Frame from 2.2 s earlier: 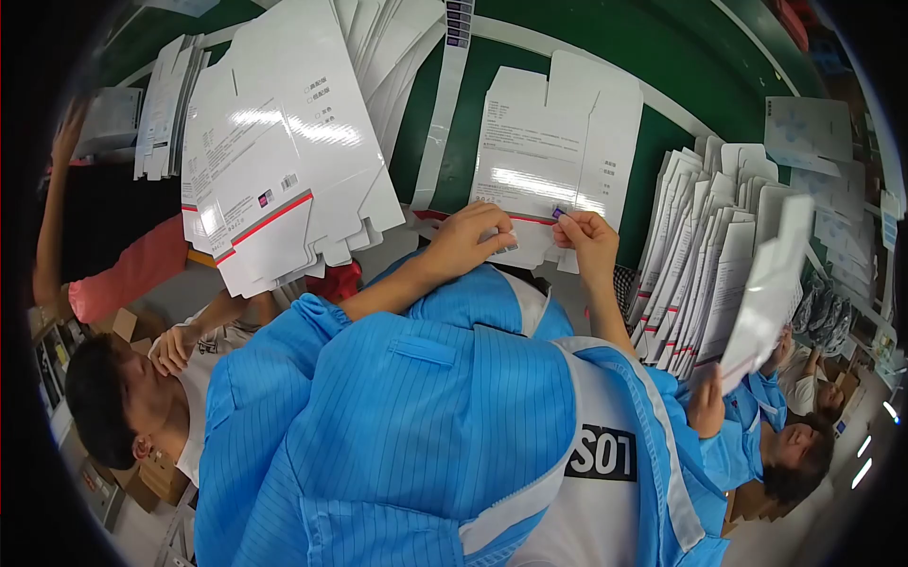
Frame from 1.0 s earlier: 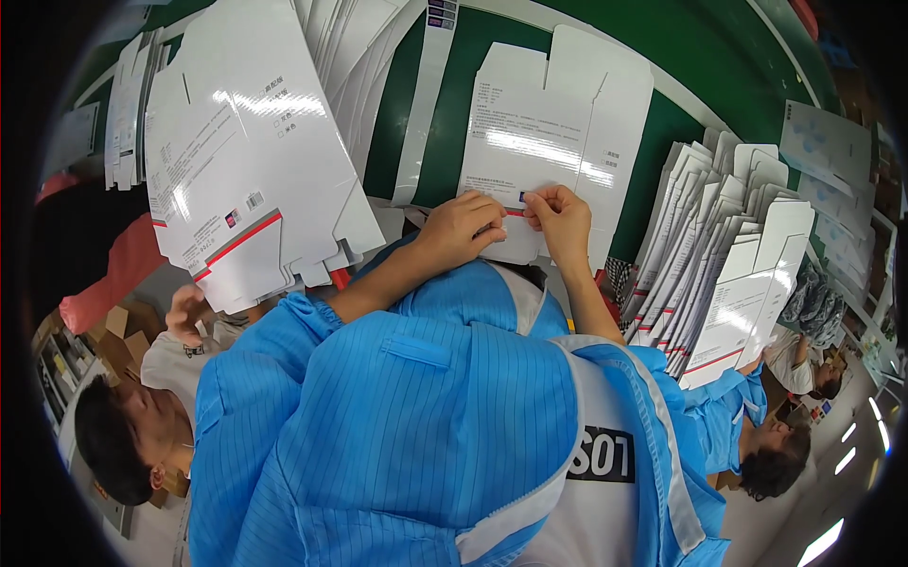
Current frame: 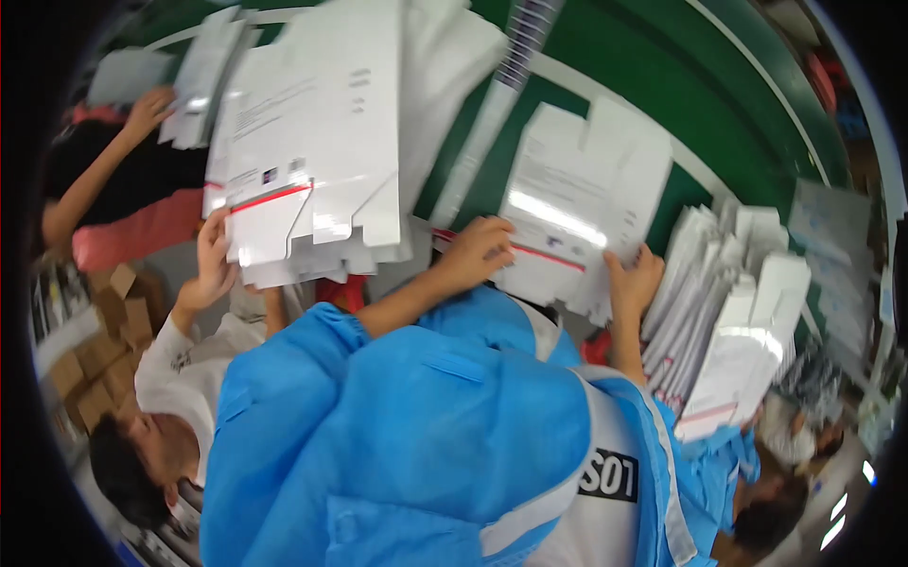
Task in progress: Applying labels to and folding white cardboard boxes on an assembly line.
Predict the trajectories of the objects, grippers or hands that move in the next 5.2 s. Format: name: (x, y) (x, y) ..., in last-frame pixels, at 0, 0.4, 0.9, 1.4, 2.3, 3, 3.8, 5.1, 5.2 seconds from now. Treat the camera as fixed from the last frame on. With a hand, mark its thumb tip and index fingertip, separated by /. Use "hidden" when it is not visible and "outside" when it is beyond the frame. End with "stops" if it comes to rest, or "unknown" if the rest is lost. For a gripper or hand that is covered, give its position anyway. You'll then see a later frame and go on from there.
flat white box with red stripe: (582, 206) (592, 210) (550, 154) (319, 152) (318, 118) stops
strip of purple labels: (475, 266) (503, 259) (477, 268) (452, 277) (470, 296) (549, 308) (539, 292) (509, 279) (509, 279)
small purple sticker: (554, 242) (555, 244) (461, 329) (296, 214) (273, 182) (273, 182) (273, 182) (273, 182) hidden
small purple sticker: hidden hidden hidden hidden hidden (548, 282) (543, 270) (546, 245) (546, 244)
left hand: (509, 257)/(502, 250) (514, 251)/(508, 246) (485, 257)/(484, 248) (460, 278)/(458, 271) (478, 277)/(478, 278) (552, 297)/(549, 296) (543, 279)/(543, 274) (524, 270)/(518, 263) (525, 269)/(517, 262)
right hand: (609, 255)/(642, 246) (637, 244)/(653, 240) (661, 289)/(685, 262) (387, 183)/(405, 176) (483, 301)/(496, 285) (565, 301)/(567, 295) (557, 284)/(561, 278) (551, 243)/(553, 247) (551, 243)/(553, 247)

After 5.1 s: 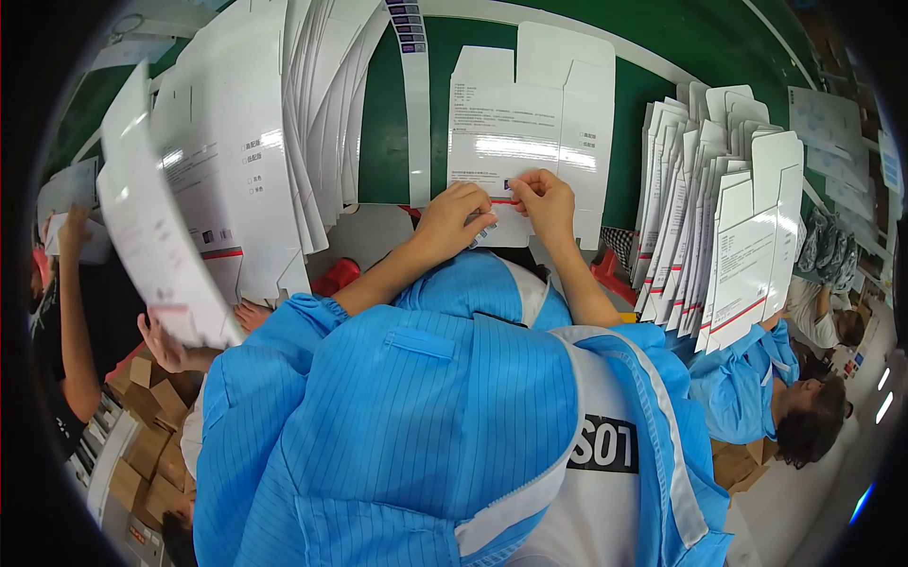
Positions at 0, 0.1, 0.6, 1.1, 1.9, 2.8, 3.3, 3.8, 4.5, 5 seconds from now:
flat white box with red stripe: (531, 135) (531, 134) (530, 137) (534, 130) outside (235, 166) stops
stack of flat white boxes: (721, 220) (721, 220) (721, 220) (721, 220) (721, 220) (721, 220) (721, 220) (721, 220) (730, 233) (701, 210)
strip of purple labels: (480, 234) (479, 234) (483, 234) (461, 217) hidden (418, 242) (471, 226) (597, 262) (616, 256) hidden
small purple sticker: (509, 184) (509, 184) (509, 185) (512, 178) (371, 222) (214, 246) hidden hidden hidden hidden
left hand: (492, 220)/(483, 214) (492, 218)/(481, 214) (493, 228)/(483, 223) (465, 204)/(458, 201) (432, 192)/(432, 189) (411, 229)/(418, 217) (476, 213)/(487, 208) (628, 238)/(618, 230) (662, 226)/(632, 227) (622, 202)/(612, 225)
right hand: (512, 181)/(516, 184) (512, 182)/(516, 185) (526, 183)/(547, 180) (575, 171)/(606, 162) (597, 163)/(600, 145) (411, 275)/(412, 255) (553, 304)/(553, 287) (701, 387)/(704, 370) (771, 274)/(769, 255) (760, 233)/(741, 216)

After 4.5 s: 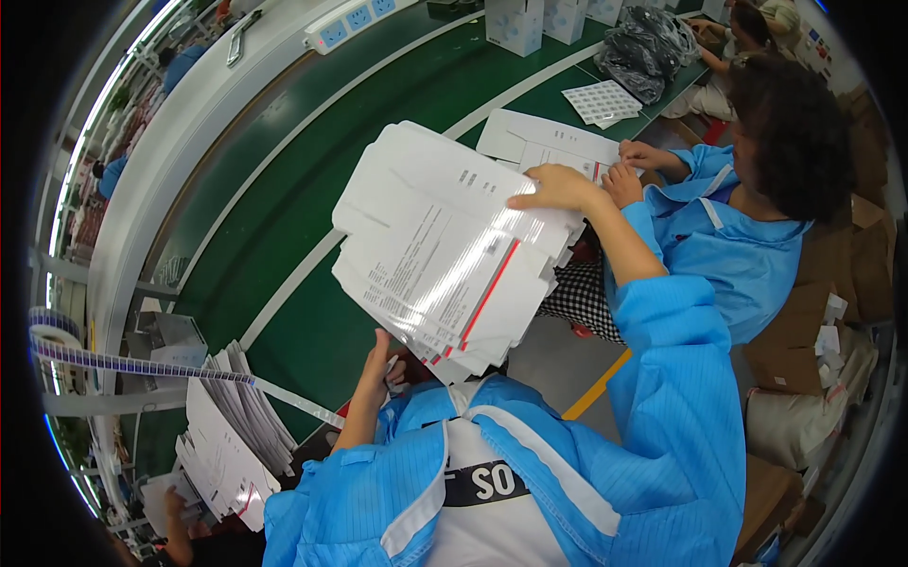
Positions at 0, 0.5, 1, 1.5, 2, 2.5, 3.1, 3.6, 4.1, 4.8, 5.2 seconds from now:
stack of flat white boxes: (451, 248) (454, 254) (426, 265) (422, 255) (427, 256) (424, 263) (428, 263) (425, 272) (422, 273) (424, 274) (435, 262)
flat white box with red stripe: (550, 149) (550, 149) (550, 149) (550, 149) (550, 149) (550, 149) (550, 149) (550, 149) (519, 169) (512, 55) (425, 239)
left hand: (379, 328)/(406, 336) (377, 335)/(409, 344) (375, 299)/(395, 304) (316, 282)/(329, 279) (340, 274)/(356, 287) (352, 308)/(372, 314) (324, 263)/(357, 282) (346, 293)/(366, 299) (337, 316)/(360, 320) (326, 309)/(358, 316) (323, 284)/(348, 292)
right hand: (513, 206)/(528, 187) (523, 181)/(517, 190) (499, 238)/(486, 240) (472, 171)/(482, 159) (451, 183)/(464, 174) (478, 193)/(474, 210) (477, 199)/(457, 213) (462, 212)/(449, 222) (539, 188)/(559, 163) (596, 72)/(596, 60) (498, 219)/(500, 201)

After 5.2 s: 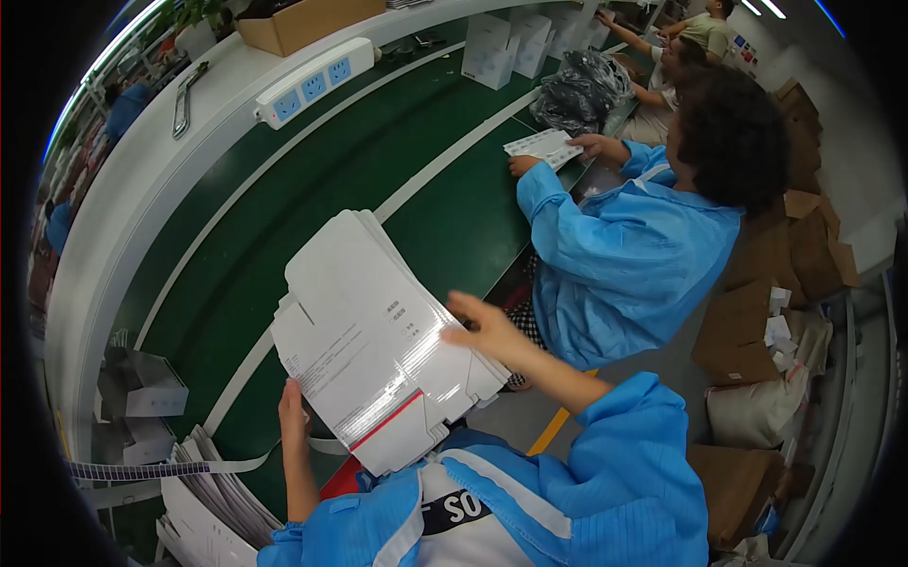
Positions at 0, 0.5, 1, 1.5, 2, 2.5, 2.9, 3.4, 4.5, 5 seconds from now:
stack of flat white boxes: (386, 343) (394, 335) (382, 344) (372, 349) (383, 340) (354, 368) stops
flat white box with red stripe: (376, 337) (387, 335) (373, 347) (364, 355) (376, 344) (359, 367) stops
strip of purple labels: hidden hidden hidden hidden hidden (297, 449) (318, 464) (332, 490) (353, 448) (332, 477)
metal stapler: (186, 101) (186, 101) (186, 101) (186, 101) (186, 101) (186, 101) (186, 101) (193, 70) hidden hidden
left hand: (279, 376)/(303, 375) (310, 387)/(335, 389) (300, 411)/(334, 408) (312, 419)/(333, 406) (330, 402)/(356, 399) (268, 446)/(293, 440) (291, 441)/(311, 435) (306, 479)/(320, 470) (316, 440)/(325, 404) (317, 466)/(315, 453)
right hand: (449, 317)/(449, 289) (449, 297)/(437, 304) (419, 263)/(407, 285) (414, 283)/(400, 302) (456, 300)/(446, 306) (493, 251)/(487, 243) (237, 237)/(229, 199) (205, 90)/(213, 79) (362, 436)/(356, 428) (330, 466)/(310, 445)

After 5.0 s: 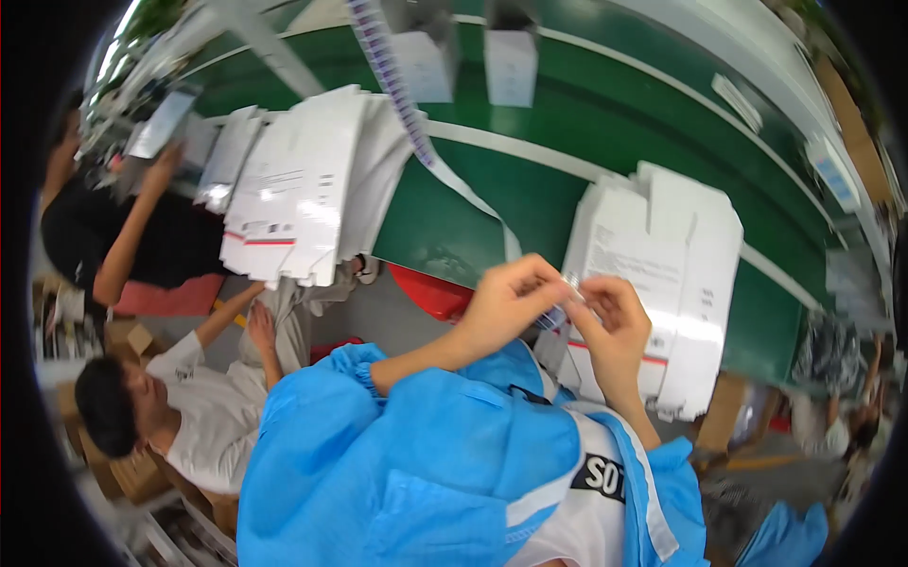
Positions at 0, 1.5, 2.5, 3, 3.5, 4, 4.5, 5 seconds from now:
stack of flat white boxes: (655, 286) (655, 286) (655, 286) (655, 286) (629, 285) (646, 291) (659, 297) (659, 297)
flat white box with red stripe: (655, 286) (655, 286) (655, 286) (655, 286) (615, 275) (635, 284) (647, 299) (647, 299)
strip of purple labels: (556, 309) (425, 347) (435, 335) (485, 300) (516, 298) (541, 296) (562, 294) (557, 334)
left hand: (562, 292)/(567, 281) (413, 331)/(419, 318) (434, 319)/(442, 308) (502, 269)/(509, 278) (551, 263)/(560, 262) (578, 268)/(589, 269) (576, 265)/(581, 267) (568, 321)/(570, 324)
right hand: (571, 305)/(586, 278) outside unknown

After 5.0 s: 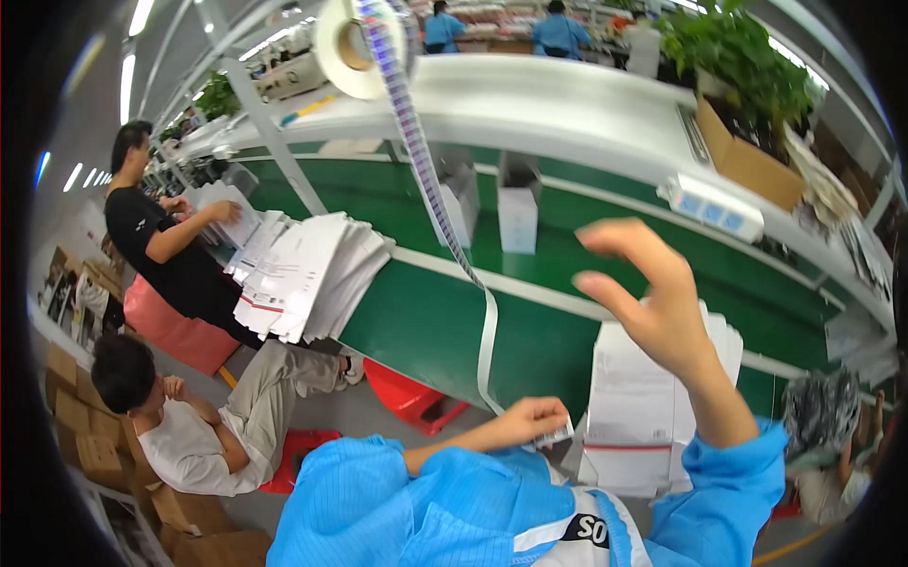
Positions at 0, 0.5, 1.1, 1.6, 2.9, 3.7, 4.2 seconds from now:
roll of purple labels: (365, 43) (403, 36) (513, 38) (583, 36) hidden (651, 73) hidden
strip of purple labels: (553, 432) (479, 416) (433, 423) (493, 446) (348, 465) (485, 416) (565, 376)
left hand: (563, 419)/(566, 424) (480, 401)/(488, 400) (429, 401)/(433, 406) (489, 430)/(493, 428) (349, 441)/(341, 444) (623, 377)/(628, 381) (572, 369)/(582, 370)
right hand: (591, 280)/(593, 242) outside outside outside unknown

